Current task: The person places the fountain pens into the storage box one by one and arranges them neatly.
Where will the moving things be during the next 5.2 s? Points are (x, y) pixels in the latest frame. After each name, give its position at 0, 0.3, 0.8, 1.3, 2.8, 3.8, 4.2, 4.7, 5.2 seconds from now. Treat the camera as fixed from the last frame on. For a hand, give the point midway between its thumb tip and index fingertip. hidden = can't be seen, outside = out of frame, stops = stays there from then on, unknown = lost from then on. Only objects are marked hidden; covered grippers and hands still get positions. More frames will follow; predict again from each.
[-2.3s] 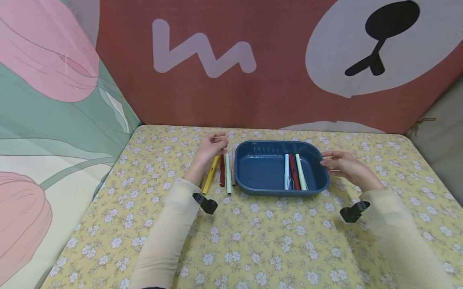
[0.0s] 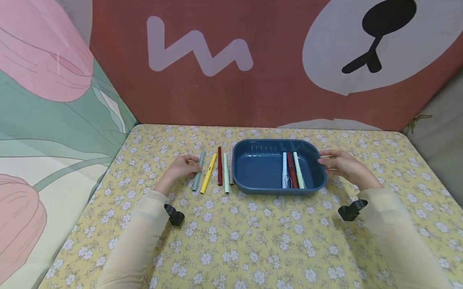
gray-green fountain pen: (198, 171) (198, 171) (199, 170) (198, 167) (233, 148) (263, 156) (270, 160) (275, 164) (277, 167)
left hand: (202, 164) (203, 164) (203, 165) (202, 160) (235, 142) (266, 149) (274, 153) (280, 159) (282, 164)

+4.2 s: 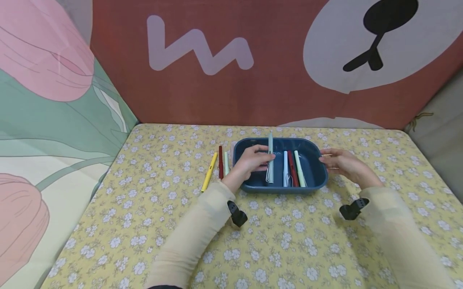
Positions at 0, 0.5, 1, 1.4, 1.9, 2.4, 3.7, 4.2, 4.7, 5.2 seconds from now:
gray-green fountain pen: (271, 159) (276, 163) (278, 166) (278, 166) (279, 168) stops
left hand: (275, 152) (281, 158) (283, 163) (283, 166) (283, 170) (284, 172) (283, 159) (278, 146) (250, 135) (223, 141)

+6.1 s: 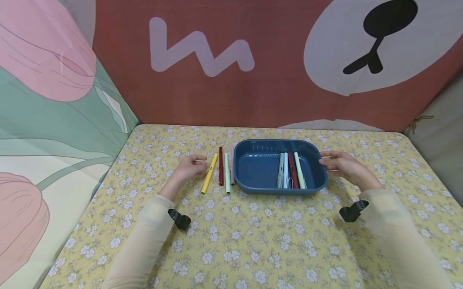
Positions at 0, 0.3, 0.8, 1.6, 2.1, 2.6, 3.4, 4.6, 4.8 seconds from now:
yellow fountain pen: (209, 173) (209, 173) (209, 173) (209, 173) (208, 170) (207, 160) (217, 146) (251, 149) (256, 151)
left hand: (209, 162) (210, 166) (211, 168) (214, 171) (211, 169) (209, 159) (219, 144) (254, 148) (259, 151)

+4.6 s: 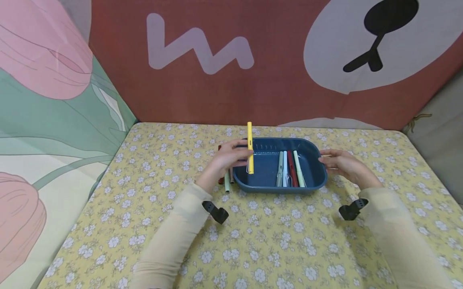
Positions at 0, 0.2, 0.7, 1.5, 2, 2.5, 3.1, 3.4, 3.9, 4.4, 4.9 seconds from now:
yellow fountain pen: (250, 148) (255, 150) (263, 154) (271, 159) (272, 164) (272, 167) (273, 168) (274, 169) stops
left hand: (254, 147) (259, 149) (266, 153) (275, 160) (276, 164) (276, 168) (277, 170) (277, 171) (277, 169) (277, 156) (256, 142)

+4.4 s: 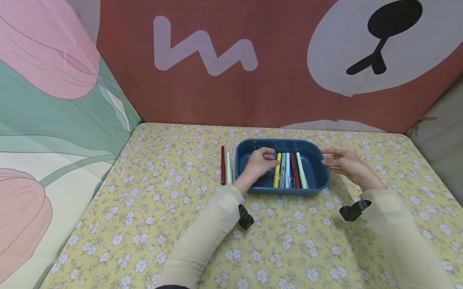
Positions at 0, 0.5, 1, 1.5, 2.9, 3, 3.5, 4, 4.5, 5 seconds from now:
dark red fountain pen: (223, 165) (223, 165) (223, 165) (223, 165) (224, 164) (224, 164) (223, 164) (222, 160) (221, 151) (225, 142)
left hand: (280, 157) (259, 143) (232, 142) (223, 152) (227, 162) (227, 162) (226, 163) (224, 159) (222, 150) (227, 141)

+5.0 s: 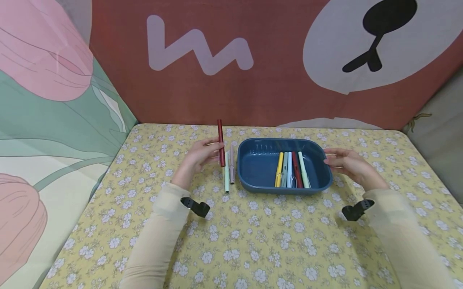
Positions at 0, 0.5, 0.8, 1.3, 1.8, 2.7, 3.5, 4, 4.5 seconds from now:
dark red fountain pen: (221, 143) (236, 143) (245, 145) (260, 150) (268, 155) (274, 163) (273, 166) stops
left hand: (223, 141) (239, 142) (248, 145) (263, 151) (271, 156) (279, 166) (277, 173) stops

